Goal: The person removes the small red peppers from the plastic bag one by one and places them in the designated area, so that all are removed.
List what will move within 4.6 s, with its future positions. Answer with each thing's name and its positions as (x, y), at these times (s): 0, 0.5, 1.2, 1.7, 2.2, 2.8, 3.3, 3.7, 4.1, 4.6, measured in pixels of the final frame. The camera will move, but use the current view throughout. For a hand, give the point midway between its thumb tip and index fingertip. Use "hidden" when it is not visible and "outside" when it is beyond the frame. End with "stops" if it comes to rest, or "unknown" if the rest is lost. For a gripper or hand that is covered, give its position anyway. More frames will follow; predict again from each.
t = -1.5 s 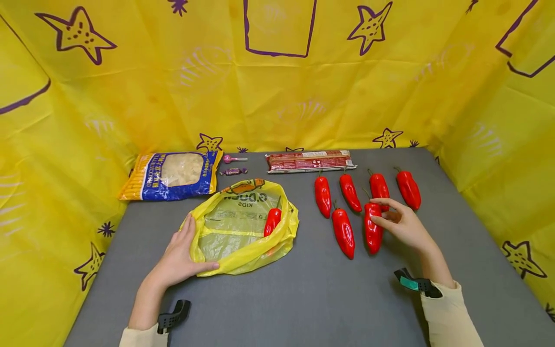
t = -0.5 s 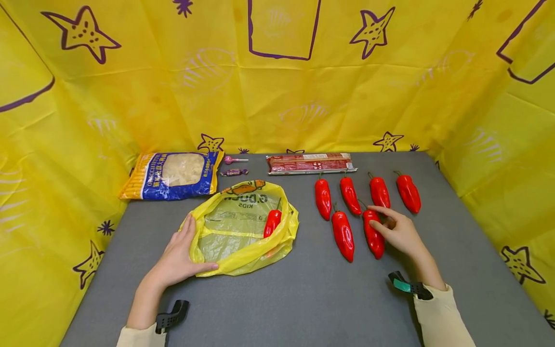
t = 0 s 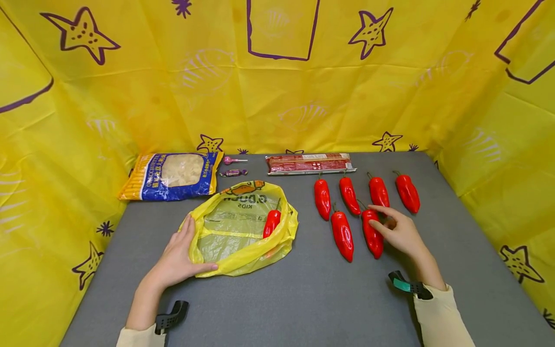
red pepper: (271, 225) (271, 225) (271, 225) (271, 225) (271, 225) (271, 225) (262, 227) (257, 226) stops
right hand: (368, 216) (372, 209) (321, 189) (272, 183) (242, 186) (260, 212) (248, 214) (244, 213) (240, 218) (237, 220)

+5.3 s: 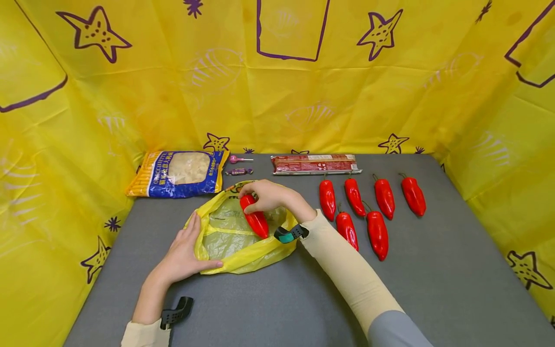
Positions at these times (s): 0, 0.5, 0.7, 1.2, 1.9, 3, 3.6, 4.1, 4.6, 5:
red pepper: (255, 216) (257, 214) (258, 213) (265, 213) (278, 207) (329, 210) (379, 217) (406, 230) (414, 233) (413, 236)
right hand: (238, 205) (239, 202) (240, 201) (247, 200) (263, 192) (322, 191) (375, 197) (401, 210) (410, 216) (409, 220)

